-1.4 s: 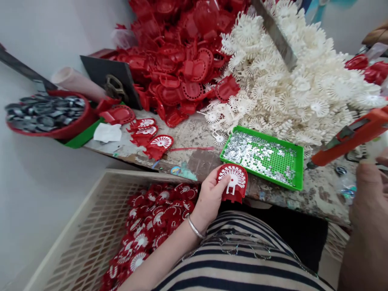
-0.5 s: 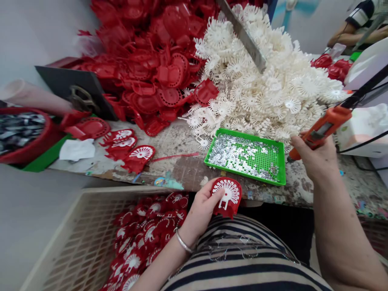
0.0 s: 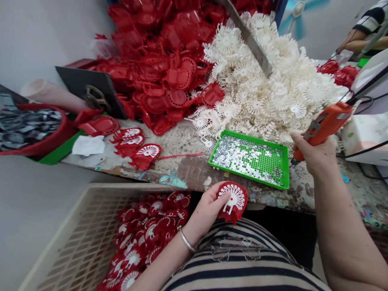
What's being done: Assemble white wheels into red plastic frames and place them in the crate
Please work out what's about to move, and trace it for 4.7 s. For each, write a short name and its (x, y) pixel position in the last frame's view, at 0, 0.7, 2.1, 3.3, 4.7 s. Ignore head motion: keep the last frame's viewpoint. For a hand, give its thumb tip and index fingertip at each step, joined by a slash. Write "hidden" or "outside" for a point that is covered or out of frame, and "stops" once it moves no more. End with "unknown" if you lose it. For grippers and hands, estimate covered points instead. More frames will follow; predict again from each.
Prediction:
orange electric screwdriver: (323, 129) (279, 122) (298, 128) (321, 140) (304, 149)
red frame with white wheel: (232, 200) (229, 197) (248, 193) (246, 205) (241, 196)
left hand: (233, 192)/(233, 186) (230, 189)/(230, 183) (246, 190)/(255, 181) (243, 201)/(251, 191) (241, 189)/(244, 180)
right hand: (291, 133)/(300, 137) (249, 131)/(257, 133) (268, 120)/(278, 128) (264, 146)/(269, 148) (270, 143)/(281, 147)

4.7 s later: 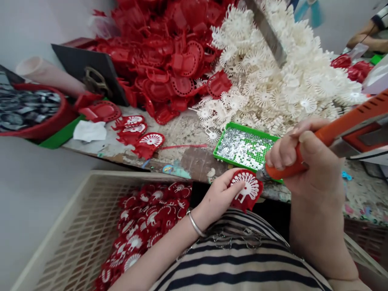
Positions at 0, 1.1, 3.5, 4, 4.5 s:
orange electric screwdriver: (333, 137) (312, 145) hidden hidden hidden
red frame with white wheel: (149, 144) (149, 144) (147, 147) (179, 162) (218, 180)
left hand: (247, 181)/(249, 173) (246, 178)/(247, 176) (163, 151)/(137, 145) unknown
right hand: (292, 132)/(300, 137) (263, 146)/(274, 149) unknown

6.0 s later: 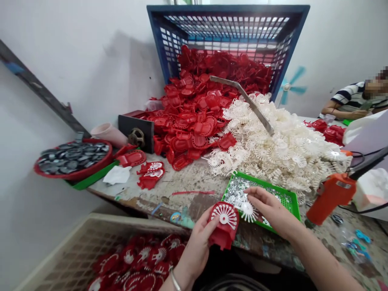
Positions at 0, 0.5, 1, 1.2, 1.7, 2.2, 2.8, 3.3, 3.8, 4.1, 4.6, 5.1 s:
orange electric screwdriver: (329, 200) (329, 200) (329, 200) (329, 200) (329, 200) (329, 200) (329, 200) (331, 191) (329, 189) (330, 183) (314, 168) (301, 162)
red frame with white wheel: (223, 224) (245, 250) (239, 233) (236, 228) (237, 229) (237, 229) (231, 231) (235, 235) (239, 236) (238, 239) (242, 242) (248, 246)
white spoked plastic wheel: (249, 211) (248, 244) (239, 225) (237, 223) (237, 224) (236, 226) (232, 226) (236, 231) (239, 231) (238, 234) (242, 237) (249, 242)
left hand: (221, 214)/(221, 205) (245, 230)/(247, 223) (240, 225)/(238, 212) (236, 222)/(232, 210) (233, 220)/(232, 214) (234, 223)/(231, 213) (231, 221)/(228, 213) (235, 226)/(233, 219) (240, 227)/(236, 217) (241, 229)/(238, 222) (243, 232)/(241, 226) (249, 235)/(247, 228)
right hand: (246, 195)/(243, 194) (242, 225)/(233, 219) (244, 224)/(238, 213) (236, 240)/(241, 210) (236, 238)/(238, 213) (236, 239)/(240, 214) unknown

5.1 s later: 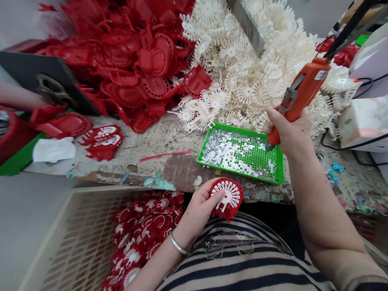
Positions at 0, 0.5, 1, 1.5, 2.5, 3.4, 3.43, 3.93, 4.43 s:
orange electric screwdriver: (298, 97) (274, 99) (286, 95) hidden (277, 142) (278, 166) (276, 168) (268, 165) (263, 173)
red frame with white wheel: (227, 198) (226, 199) (228, 203) (244, 199) (240, 204) (232, 199) (232, 199) (233, 201) (232, 204)
white spoked plastic wheel: (227, 194) (227, 196) (230, 200) (244, 198) (240, 202) (233, 194) (232, 195) (233, 196) (232, 199)
left hand: (227, 190)/(227, 181) (227, 192)/(228, 183) (229, 196)/(233, 187) (242, 199)/(251, 186) (239, 202)/(247, 188) (232, 191)/(234, 178) (231, 190)/(234, 178) (234, 190)/(236, 182) (234, 194)/(235, 191)
right hand: (265, 110)/(274, 112) (243, 116)/(254, 117) (251, 110)/(261, 113) (247, 130)/(265, 127) (235, 142)/(253, 137) (246, 152)/(259, 148) (246, 156)/(259, 150) (233, 160)/(249, 155) (225, 171)/(239, 165)

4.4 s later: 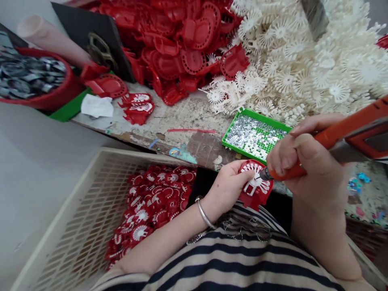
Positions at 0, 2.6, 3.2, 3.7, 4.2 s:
orange electric screwdriver: (335, 139) hidden hidden (325, 125) hidden
red plastic frame: (234, 62) (234, 62) (233, 65) (202, 92) (193, 75)
left hand: (260, 174)/(260, 173) (188, 128)/(195, 131) (190, 133)/(197, 135) (202, 98)/(198, 83) (181, 61)/(190, 67)
right hand: (286, 136)/(303, 132) (264, 98)/(265, 89) (238, 62)/(236, 63) (208, 96)/(207, 90) (206, 64)/(210, 69)

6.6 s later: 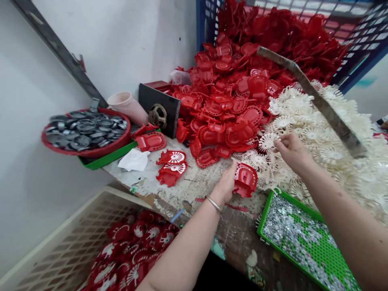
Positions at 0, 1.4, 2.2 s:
red plastic frame: (245, 179) (252, 179) (229, 188)
white spoked plastic wheel: (269, 142) (251, 171) (228, 181)
left hand: (237, 157)/(241, 172) (253, 171)/(250, 165) (232, 179)/(232, 170)
right hand: (274, 140)/(276, 138) (255, 177)/(261, 160) (255, 174)/(252, 170)

